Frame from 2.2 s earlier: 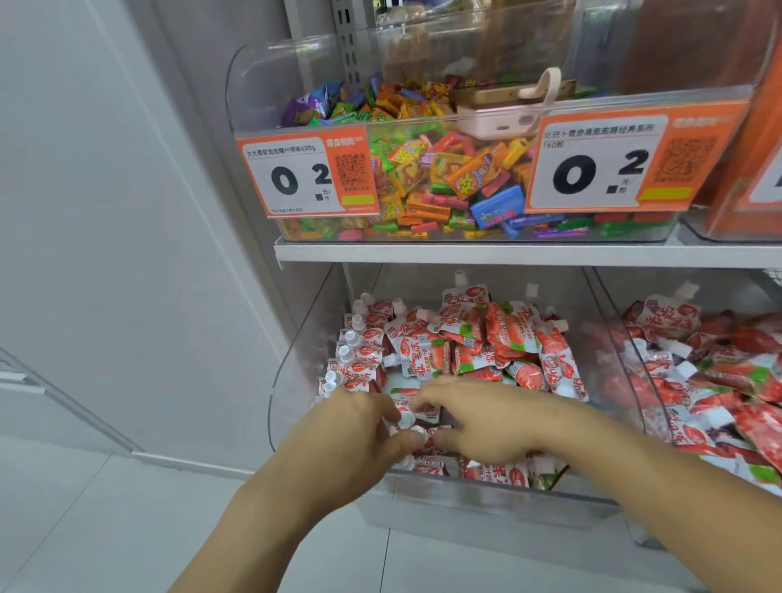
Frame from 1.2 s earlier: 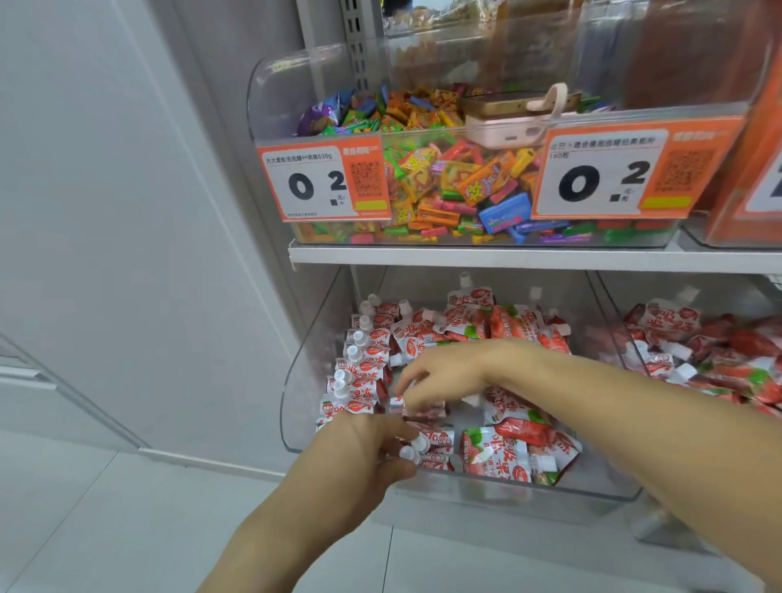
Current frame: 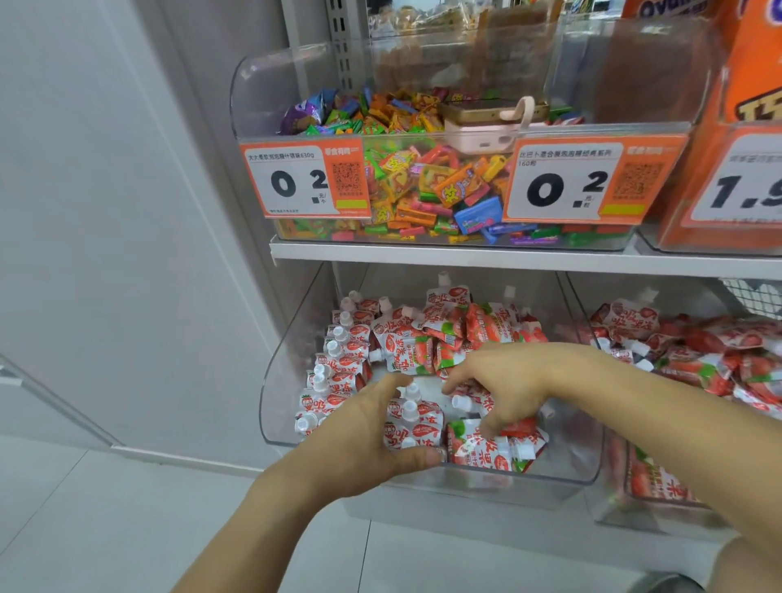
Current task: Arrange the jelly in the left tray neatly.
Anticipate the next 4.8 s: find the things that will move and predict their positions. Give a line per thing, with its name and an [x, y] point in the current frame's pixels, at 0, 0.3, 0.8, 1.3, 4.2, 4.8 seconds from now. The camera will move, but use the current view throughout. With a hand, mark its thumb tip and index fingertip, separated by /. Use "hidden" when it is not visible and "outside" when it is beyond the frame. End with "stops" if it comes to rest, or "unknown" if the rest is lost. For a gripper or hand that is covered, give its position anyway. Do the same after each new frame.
red and white jelly pouch: [474, 402] [493, 402] [389, 377] [389, 390] [420, 389] [420, 389]
red and white jelly pouch: [409, 352] [409, 352] [409, 352] hidden [402, 328] [393, 328]
left hand: [447, 452]/[427, 372] [448, 453]/[429, 375] [444, 454]/[423, 383] [412, 462]/[386, 418] unknown
right hand: [476, 429]/[438, 386] [493, 451]/[476, 414] [415, 387]/[431, 381] [360, 382]/[370, 373] [410, 334]/[411, 310] [399, 336]/[378, 296]

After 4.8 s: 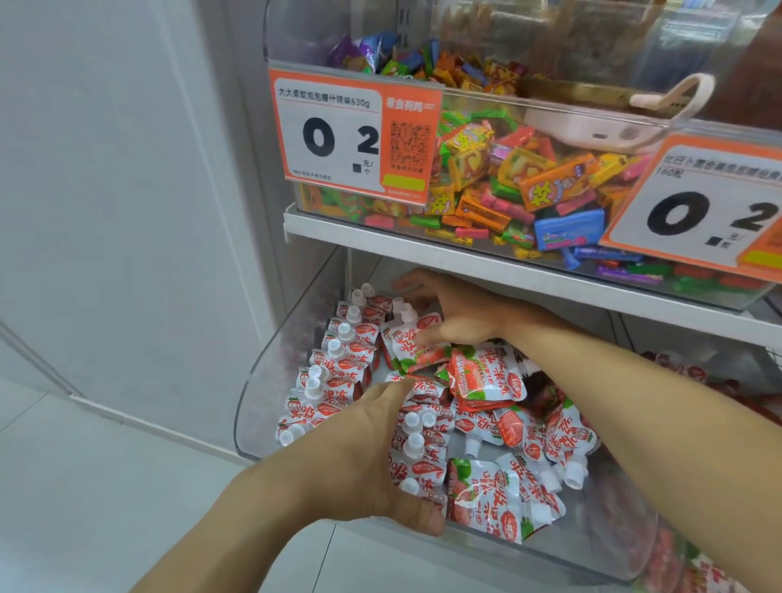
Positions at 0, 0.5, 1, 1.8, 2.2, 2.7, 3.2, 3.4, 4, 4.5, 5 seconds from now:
red and white jelly pouch: [413, 342] [415, 343] [425, 361] [432, 372] stops
red and white jelly pouch: [478, 316] [478, 316] [478, 316] [478, 316] [455, 296] [432, 333] stops
red and white jelly pouch: hidden hidden hidden hidden hidden hidden [474, 324] [483, 323] [452, 286] [439, 321] [448, 321]
red and white jelly pouch: [486, 374] [486, 374] [486, 374] [505, 407] [481, 374] stops
left hand: [418, 476]/[424, 372] [462, 470]/[442, 371] [453, 410]/[423, 371] [455, 378]/[413, 343] [452, 388]/[428, 353] [468, 392]/[437, 372] [466, 391]/[425, 330] [462, 387]/[418, 331] [463, 387]/[425, 337] [460, 389]/[423, 331] [468, 396]/[421, 333]
right hand: [412, 347]/[395, 296] [408, 342]/[412, 306] [440, 390]/[425, 345] [501, 437]/[508, 388] [466, 302]/[476, 302] [440, 338]/[426, 322] [467, 318]/[442, 294] [488, 324]/[469, 287] [450, 299]/[469, 278] [462, 328]/[438, 318] [472, 397]/[470, 356]

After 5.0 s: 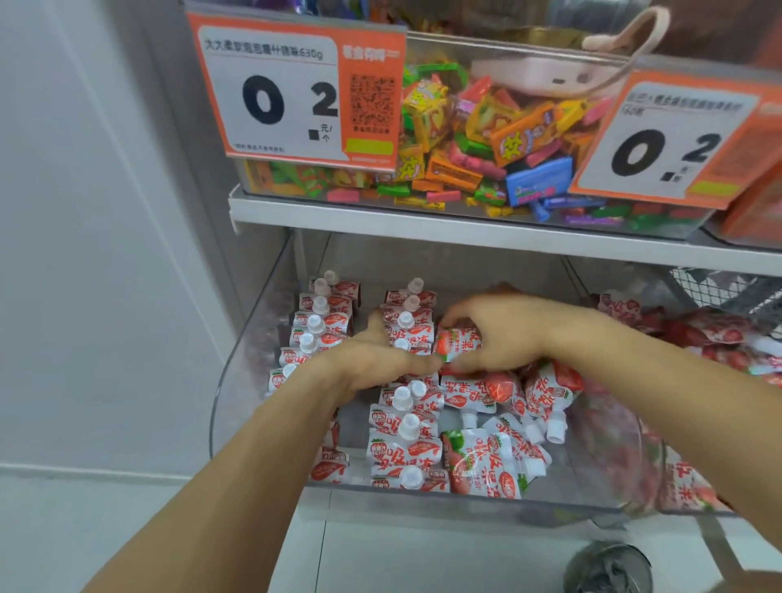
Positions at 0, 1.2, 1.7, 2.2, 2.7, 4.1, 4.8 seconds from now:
red and white jelly pouch: [459, 344] [542, 382] [504, 365] [451, 374] [510, 376] [328, 353] [233, 360]
red and white jelly pouch: [481, 463] [481, 463] [481, 463] [495, 451] [516, 387] [380, 359] [314, 360]
left hand: [450, 365]/[388, 312] [453, 379]/[393, 341] [485, 385]/[456, 340] [444, 387]/[416, 348] [520, 411]/[484, 347] [376, 350]/[334, 321] [307, 358]/[264, 331]
right hand: [451, 365]/[440, 326] [496, 399]/[499, 340] [519, 350]/[510, 348] [507, 433]/[488, 414] [528, 353]/[536, 310] [494, 399]/[483, 360] [386, 333]/[383, 325]

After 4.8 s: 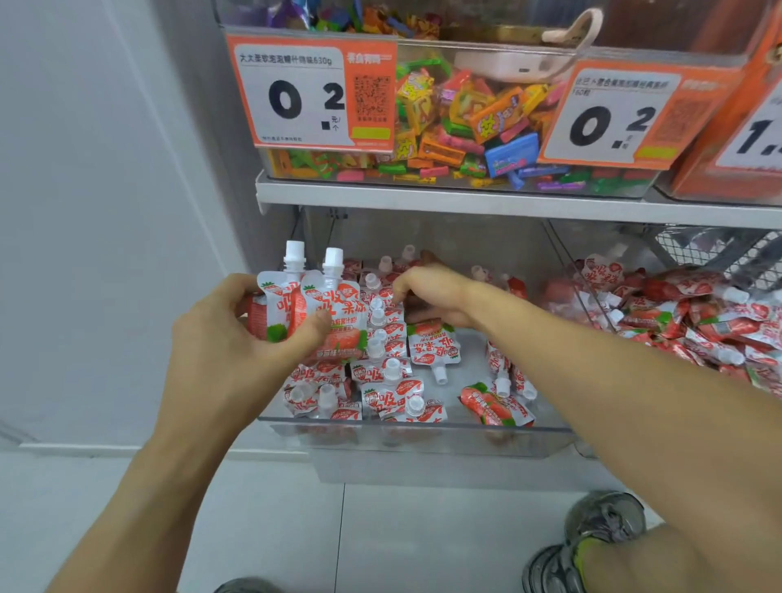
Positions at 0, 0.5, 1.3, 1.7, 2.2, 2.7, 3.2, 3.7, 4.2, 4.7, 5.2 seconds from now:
red and white jelly pouch: [276, 303] [278, 301] [367, 294] [413, 296] [445, 299] [480, 359] [476, 380] [464, 384] [461, 381] [472, 372] [477, 387]
red and white jelly pouch: [332, 318] [333, 317] [421, 314] [458, 321] [480, 329] [488, 383] [493, 393] [477, 401] [485, 403] [483, 400] [481, 408]
red and white jelly pouch: [494, 406] [494, 406] [473, 402] [477, 394] [505, 412] [528, 408] [539, 407] stops
red and white jelly pouch: [501, 364] [501, 364] [501, 364] [501, 364] [501, 364] [501, 364] [531, 360] [518, 344] [514, 354] [526, 351] [524, 350]
left hand: [327, 313]/[290, 293] [330, 311]/[288, 285] [413, 310]/[376, 273] [454, 317]/[420, 277] [477, 326]/[448, 281] [506, 402]/[482, 343] [513, 409]/[500, 361] [482, 408]/[494, 384] [493, 412]/[478, 395] [455, 393]/[452, 387] [489, 404]/[498, 388]
right hand: [392, 301]/[388, 294] [420, 284]/[410, 271] [494, 411]/[453, 385] [474, 399]/[497, 364] [538, 438]/[503, 395] [538, 391]/[535, 372] [533, 366]/[510, 329] [520, 364]/[499, 325] [510, 362]/[490, 333] [529, 352]/[503, 327] [527, 347]/[502, 326]

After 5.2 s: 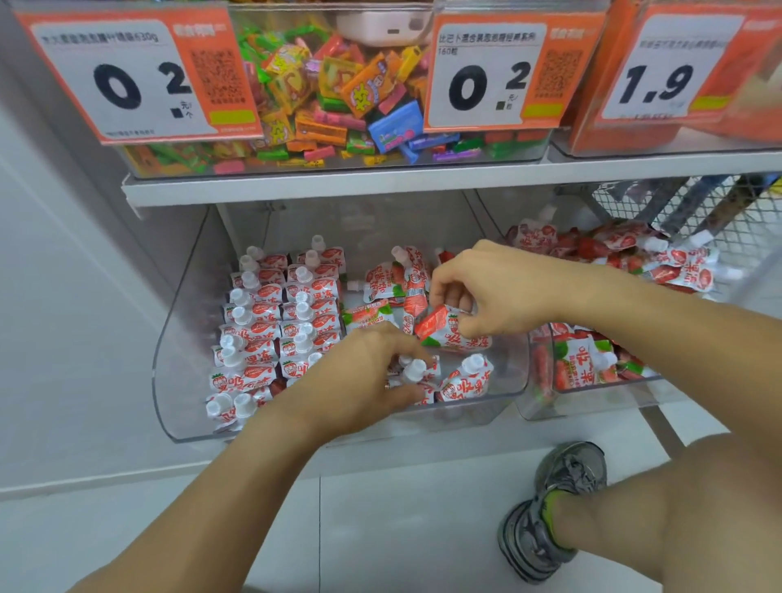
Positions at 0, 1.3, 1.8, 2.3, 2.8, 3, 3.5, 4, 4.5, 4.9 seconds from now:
red and white jelly pouch: [413, 369] [450, 352] stops
red and white jelly pouch: [417, 390] [448, 372] stops
red and white jelly pouch: [415, 304] [415, 304] [415, 304] [402, 309] [414, 290] [406, 279] [417, 310] [432, 309] stops
red and white jelly pouch: [441, 270] [441, 270] [441, 270] hidden hidden hidden hidden [437, 272] [443, 271] [418, 288]
left hand: [423, 386]/[431, 368] [441, 390]/[437, 347] [453, 390]/[432, 331] [454, 389]/[431, 327] [455, 390]/[437, 328] [457, 392]/[430, 346] [451, 392]/[425, 334] [452, 390]/[425, 291] [454, 395]/[427, 292] [453, 394]/[421, 289]
right hand: [456, 323]/[431, 305] [444, 316]/[423, 318] [465, 318]/[452, 324] [417, 327]/[391, 310] [411, 311]/[413, 281] [411, 293]/[393, 274] [429, 310]/[422, 301] [457, 298]/[433, 254] [434, 284]/[413, 228] [428, 296]/[427, 281]

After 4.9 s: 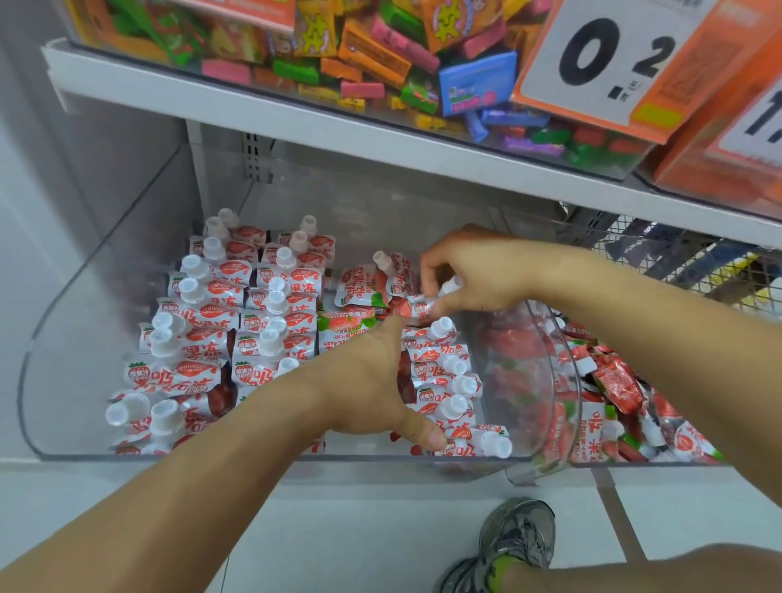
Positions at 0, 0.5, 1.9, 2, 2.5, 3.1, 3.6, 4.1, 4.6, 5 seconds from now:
red and white jelly pouch: [396, 275] [398, 274] [430, 296] stops
red and white jelly pouch: [359, 286] [359, 286] [381, 261] [402, 242] [419, 277] hidden hidden [433, 282] stops
red and white jelly pouch: [346, 329] [346, 329] [346, 329] [346, 329] [346, 329] [348, 348] [394, 284] [407, 236] [430, 258] [437, 259]
left hand: [446, 444]/[422, 306] [449, 445]/[423, 309] [456, 440]/[425, 358] [457, 438]/[426, 356] [462, 432]/[441, 361] [290, 357]/[281, 277] [399, 333]/[367, 226] [407, 244]/[395, 225] [432, 262]/[422, 251] [437, 243]/[422, 264]
right hand: [428, 315]/[430, 298] [404, 288]/[378, 268] [392, 264]/[407, 243] [415, 249]/[439, 238] [440, 265]/[414, 266] [348, 376]/[352, 317] [382, 318]/[404, 286] [505, 319]/[500, 268] [498, 314]/[494, 284] [511, 304]/[521, 259]

